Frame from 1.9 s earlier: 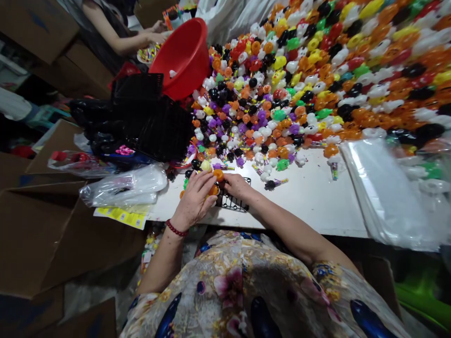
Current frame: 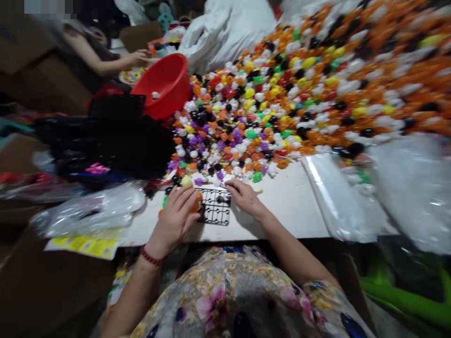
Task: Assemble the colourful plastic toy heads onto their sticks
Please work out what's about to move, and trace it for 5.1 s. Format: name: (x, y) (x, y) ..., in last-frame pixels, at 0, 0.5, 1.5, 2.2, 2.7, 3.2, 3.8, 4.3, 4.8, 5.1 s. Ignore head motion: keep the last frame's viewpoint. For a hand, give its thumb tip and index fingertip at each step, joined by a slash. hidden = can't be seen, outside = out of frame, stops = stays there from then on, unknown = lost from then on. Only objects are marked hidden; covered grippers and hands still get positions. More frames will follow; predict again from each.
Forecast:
orange pumpkin head: hidden hidden (228, 213) (226, 222) (227, 226) (229, 226) (230, 224) (228, 228) (224, 217) (222, 225)
white toy with striped stick: hidden (297, 174) (246, 215) (232, 231) (231, 231) (233, 234) (235, 226) (232, 234) (234, 216) (236, 215)
left hand: (198, 214)/(204, 192) (234, 222)/(239, 212) (228, 214)/(229, 211) (227, 219)/(223, 223) (225, 217)/(222, 228) (227, 216)/(222, 229) (230, 218)/(229, 226) (227, 219)/(223, 230) (227, 226)/(226, 211) (223, 218)/(224, 219)
right hand: (226, 187)/(223, 186) (284, 174)/(283, 172) (236, 222)/(237, 209) (240, 231)/(231, 218) (233, 232)/(229, 227) (234, 231)/(234, 236) (237, 231)/(231, 224) (232, 236)/(225, 236) (238, 217)/(233, 210) (238, 218)/(232, 209)

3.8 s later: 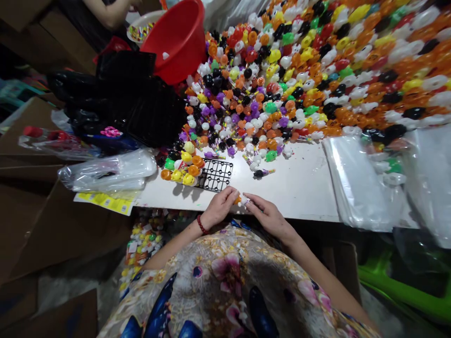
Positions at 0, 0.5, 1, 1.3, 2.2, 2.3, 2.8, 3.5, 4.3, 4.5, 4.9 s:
orange pumpkin head: (237, 199) (236, 203) (233, 192) (230, 199) (230, 205) (231, 206) (231, 197) (236, 203) (237, 209) stops
white toy with striped stick: (244, 200) (241, 206) (243, 190) (246, 189) (243, 200) (244, 201) (246, 201) (243, 207) (242, 209) (242, 210) (242, 204)
left hand: (240, 191)/(237, 200) (236, 192)/(231, 203) (236, 198)/(235, 186) (233, 190)/(233, 192) (240, 199)/(235, 203) (241, 199)/(235, 204) (235, 186)/(236, 195) (240, 192)/(236, 201) (239, 195)/(235, 206) stops
right hand: (245, 204)/(239, 199) (239, 209)/(232, 208) (248, 191)/(243, 185) (248, 193)/(242, 184) (246, 204)/(240, 193) (242, 209)/(238, 192) (243, 202)/(240, 201) (244, 207)/(239, 208) (239, 211)/(240, 209) (239, 211)/(241, 212) (236, 212)/(238, 215)

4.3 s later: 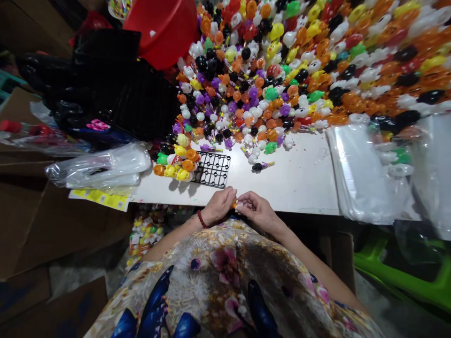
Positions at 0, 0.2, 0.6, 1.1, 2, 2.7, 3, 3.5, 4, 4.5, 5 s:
black plastic grid rack: (204, 168) (204, 168) (204, 168) (204, 168) (204, 168) (204, 168) (205, 175) (193, 176) (197, 177) (201, 170) (205, 173)
orange pumpkin head: (235, 204) (233, 203) (233, 205) (231, 191) (230, 183) (208, 155) (202, 157) hidden hidden hidden hidden
white toy with striped stick: (240, 204) (240, 205) (239, 199) (239, 191) (244, 179) (217, 148) (212, 150) hidden hidden hidden hidden
left hand: (237, 189)/(232, 201) (235, 190)/(232, 200) (233, 190)/(231, 202) (233, 184)/(235, 187) (228, 179)/(232, 184) (217, 192)/(219, 180) (212, 199)/(217, 189) (192, 210)/(195, 206) (193, 170)/(201, 150) (191, 164)/(201, 146) (195, 166)/(202, 148)
right hand: (236, 206)/(237, 204) (237, 206)/(238, 207) (233, 207)/(236, 210) (238, 192)/(235, 187) (247, 176)/(246, 173) (218, 148)/(218, 141) (211, 149)/(211, 142) (203, 155)/(198, 150) (200, 158)/(191, 159) (225, 159)/(217, 155) (305, 130)/(299, 128)

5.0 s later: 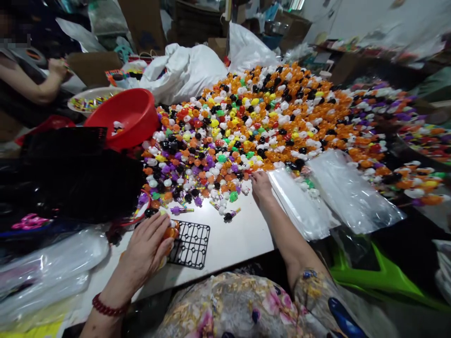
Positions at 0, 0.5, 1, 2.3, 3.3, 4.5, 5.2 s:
black plastic grid rack: (180, 242) (180, 242) (178, 249) (177, 250) (175, 236) (167, 235) (167, 235)
black round toy on stick: hidden (238, 185) (176, 224) (177, 224) (152, 219) stops
black toy with purple and yellow stick: (228, 217) (228, 217) (228, 217) (228, 217) (228, 217) hidden (243, 213)
left hand: (168, 238)/(174, 218) (168, 236)/(175, 216) (169, 236)/(173, 218) (176, 232)/(181, 212) (106, 265)/(137, 241) (187, 281)/(194, 269) (222, 213)/(226, 209)
right hand: (251, 178)/(247, 177) (248, 194)/(245, 192) (186, 231)/(187, 231) (181, 223)/(172, 220) (197, 256)/(188, 242) (212, 223)/(202, 215) (239, 216)/(237, 211)

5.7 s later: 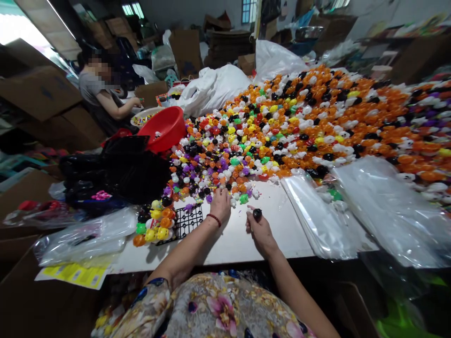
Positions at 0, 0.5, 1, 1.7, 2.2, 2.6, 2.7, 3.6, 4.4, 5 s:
black toy with purple and yellow stick: (257, 214) (259, 226) (257, 232) (253, 237) (275, 227) (270, 225) (271, 224) (249, 230) (263, 230) (264, 236)
white ghost toy on stick: hidden (227, 204) (229, 224) (237, 235) (275, 210) (283, 211) stops
green toy with purple stick: (244, 199) (244, 199) (244, 199) (244, 199) (245, 197) (244, 216) (256, 219) (272, 211) stops
small white toy piece: hidden hidden hidden hidden hidden hidden hidden (248, 220) (246, 209) (251, 221)
left hand: (231, 197)/(231, 193) (228, 207)/(226, 200) (230, 220)/(230, 220) (239, 221)/(235, 231) (245, 201)/(244, 199) (248, 218)/(245, 217) (254, 222)/(254, 221) (246, 213)/(249, 216) (250, 202)/(244, 202) (255, 214)/(248, 217)
right hand: (245, 212)/(245, 208) (245, 223)/(243, 215) (241, 230)/(240, 224) (239, 236)/(241, 236) (275, 230)/(269, 218) (262, 223)/(262, 218) (264, 222)/(264, 214) (254, 229)/(247, 210) (258, 228)/(254, 228) (256, 235)/(258, 244)

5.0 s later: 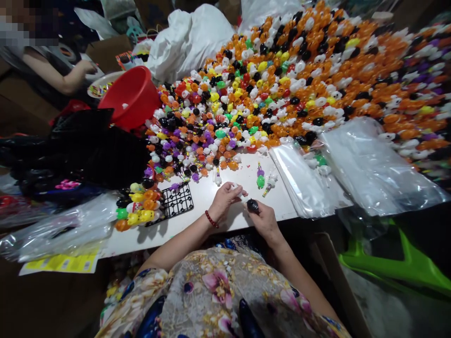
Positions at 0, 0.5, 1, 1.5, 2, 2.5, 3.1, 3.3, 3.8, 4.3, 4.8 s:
black toy with purple and yellow stick: (252, 206) (252, 206) (262, 193) (232, 196) (250, 202) (263, 201) (260, 206) (258, 206) (254, 201) (247, 186) (242, 192)
small white toy piece: (240, 192) (239, 201) (254, 187) (267, 175) stops
small white toy head: hidden hidden hidden hidden hidden (242, 175) (246, 189) (244, 192) (248, 184) (249, 175) (249, 175)
small orange toy piece: hidden hidden hidden (236, 169) (236, 169) (236, 169) (236, 169) (236, 169) (236, 169) (233, 180) (236, 184)
left hand: (244, 185)/(237, 189) (240, 193)/(235, 198) (227, 184)/(223, 177) (226, 183)/(224, 183) (243, 158)/(242, 158) (242, 165)/(239, 170) (242, 179)/(240, 182) (238, 183)/(237, 187) (233, 177)/(234, 181) (234, 172)/(230, 175) (236, 173)/(232, 182)
right hand: (245, 205)/(247, 213) (240, 205)/(246, 217) (258, 193)/(260, 185) (237, 192)/(228, 176) (243, 196)/(240, 186) (251, 191)/(248, 192) (249, 196)/(247, 199) (247, 197)/(245, 201) (252, 192)/(249, 188) (242, 194)/(241, 189) (242, 197)/(239, 202)

